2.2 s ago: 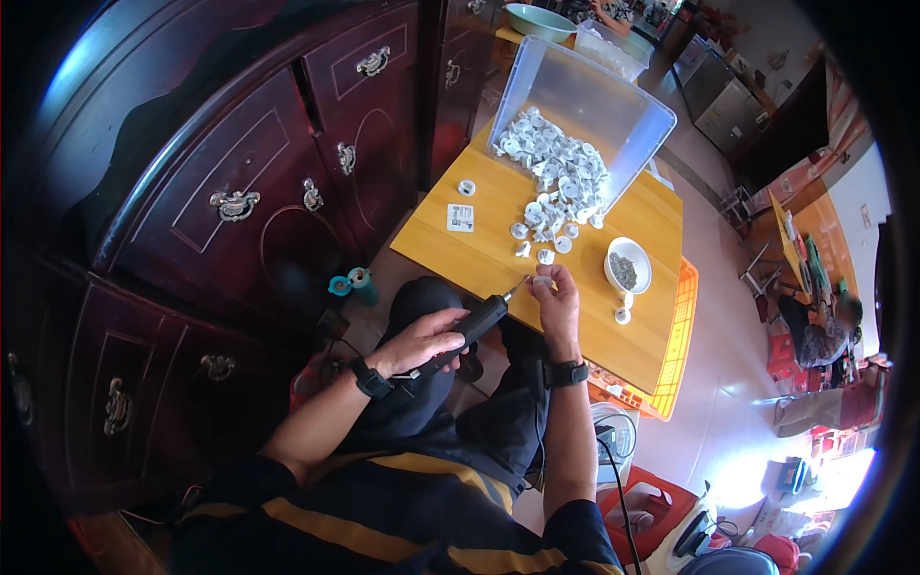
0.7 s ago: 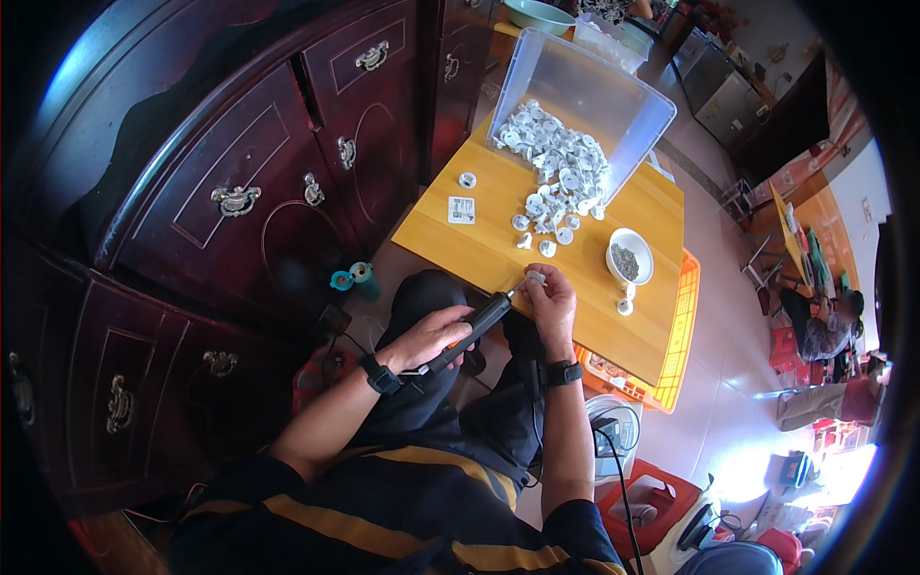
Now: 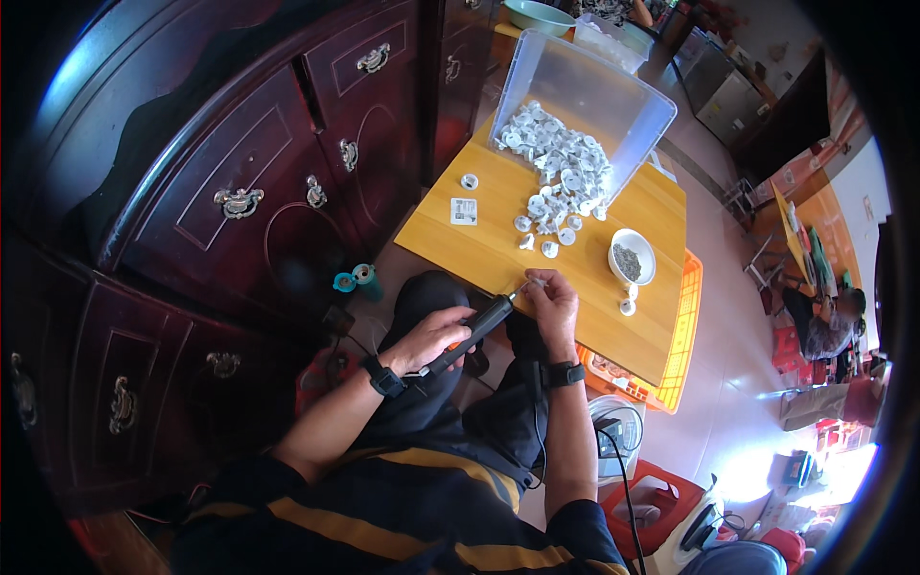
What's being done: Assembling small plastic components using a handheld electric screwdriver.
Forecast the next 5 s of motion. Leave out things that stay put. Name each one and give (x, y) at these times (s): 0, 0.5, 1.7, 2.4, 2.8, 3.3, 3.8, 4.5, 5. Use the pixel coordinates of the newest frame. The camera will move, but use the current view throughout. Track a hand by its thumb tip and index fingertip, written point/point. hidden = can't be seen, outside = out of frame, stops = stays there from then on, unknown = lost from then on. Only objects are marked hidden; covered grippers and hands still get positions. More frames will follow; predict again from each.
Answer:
black electric screwdriver: (466, 333) hidden (469, 335) (471, 335) (472, 336) (469, 339) (443, 331) stops
right hand: (531, 283)/(528, 274) (529, 282)/(528, 274) (529, 284)/(528, 275) (529, 284)/(528, 275) (530, 283)/(530, 274) (536, 278)/(535, 271) (586, 305)/(585, 297) (639, 269)/(641, 263) (619, 258)/(621, 258)

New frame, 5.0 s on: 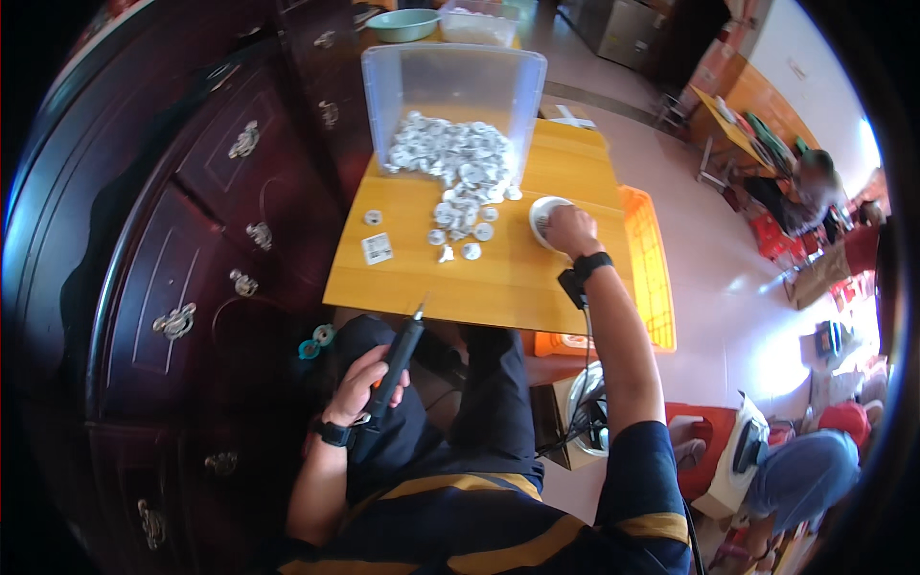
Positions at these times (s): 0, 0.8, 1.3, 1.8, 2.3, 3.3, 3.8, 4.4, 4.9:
small white plastic component: (471, 250) (471, 250) (471, 250) (471, 250) (471, 250) (471, 250) (470, 248) (474, 260) (462, 275)
tiny metal screw: hidden (528, 224) (420, 299) (429, 300) (438, 302) (440, 302) (433, 294) stops
right hand: (550, 226)/(553, 225) (524, 215)/(525, 213) (428, 296)/(423, 295) (429, 297)/(425, 295) (442, 299)/(441, 292) (444, 302)/(441, 294) (470, 258)/(474, 240) (477, 263)/(470, 254) (459, 275)/(455, 270)

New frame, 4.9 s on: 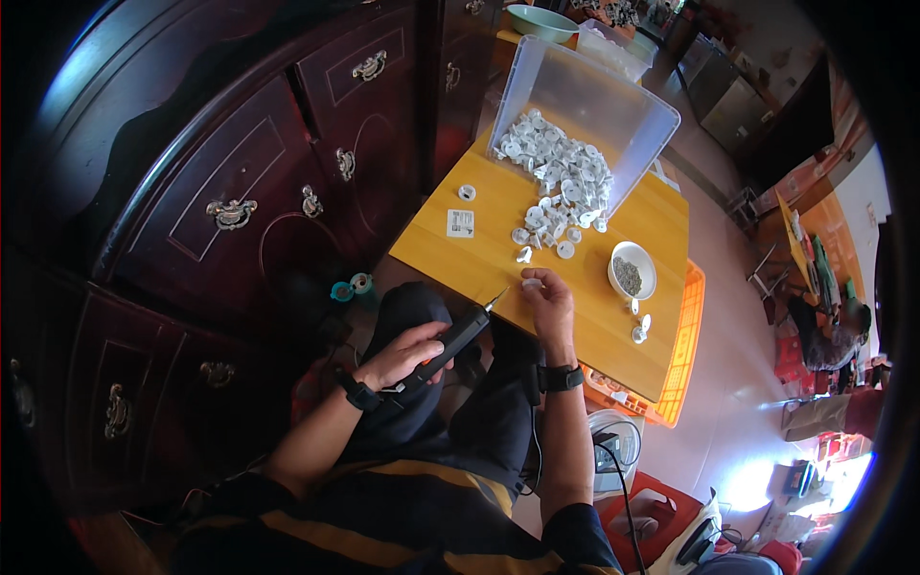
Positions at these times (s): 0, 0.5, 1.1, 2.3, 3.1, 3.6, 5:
small white plastic component: (532, 283) (522, 288) (519, 290) (521, 293) (521, 293) (521, 294) (611, 325)
right hand: (528, 282)/(526, 275) (514, 292)/(517, 280) (513, 291)/(516, 283) (510, 293)/(514, 287) (511, 293)/(515, 287) (510, 294)/(515, 288) (597, 321)/(604, 309)

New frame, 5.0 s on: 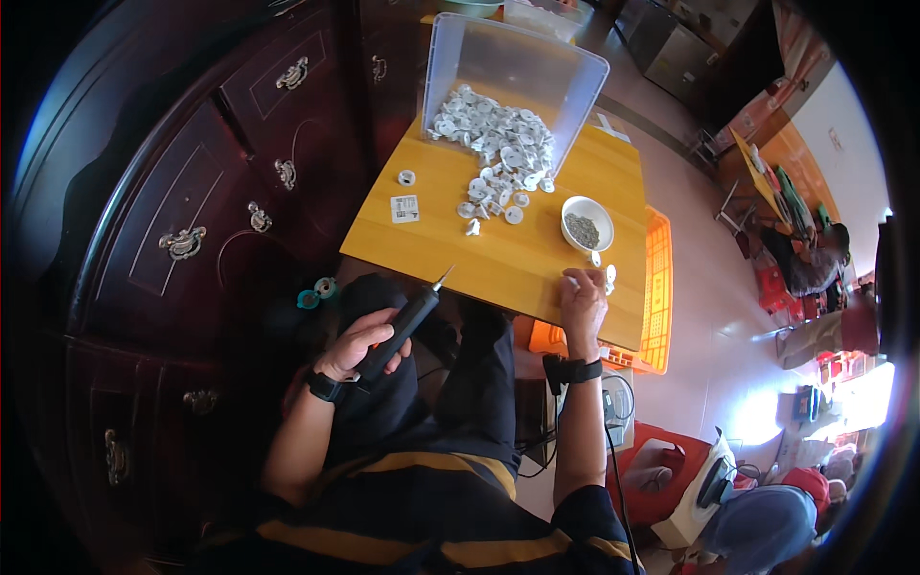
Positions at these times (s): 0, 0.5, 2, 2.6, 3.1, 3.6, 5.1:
small white plastic component: (574, 283) hidden (603, 275) stops
small white plastic component: (473, 227) (473, 227) (473, 227) (473, 227) (473, 227) (473, 227) (500, 242)
tiny metal screw: hidden hidden (476, 254) (456, 266) (458, 271) (455, 275) (453, 260)
right hand: (561, 282)/(565, 268) (593, 228)/(594, 225) (487, 245)/(483, 245) (471, 255)/(466, 256) (464, 259)/(463, 254) (462, 262)/(461, 255) (486, 243)/(487, 232)

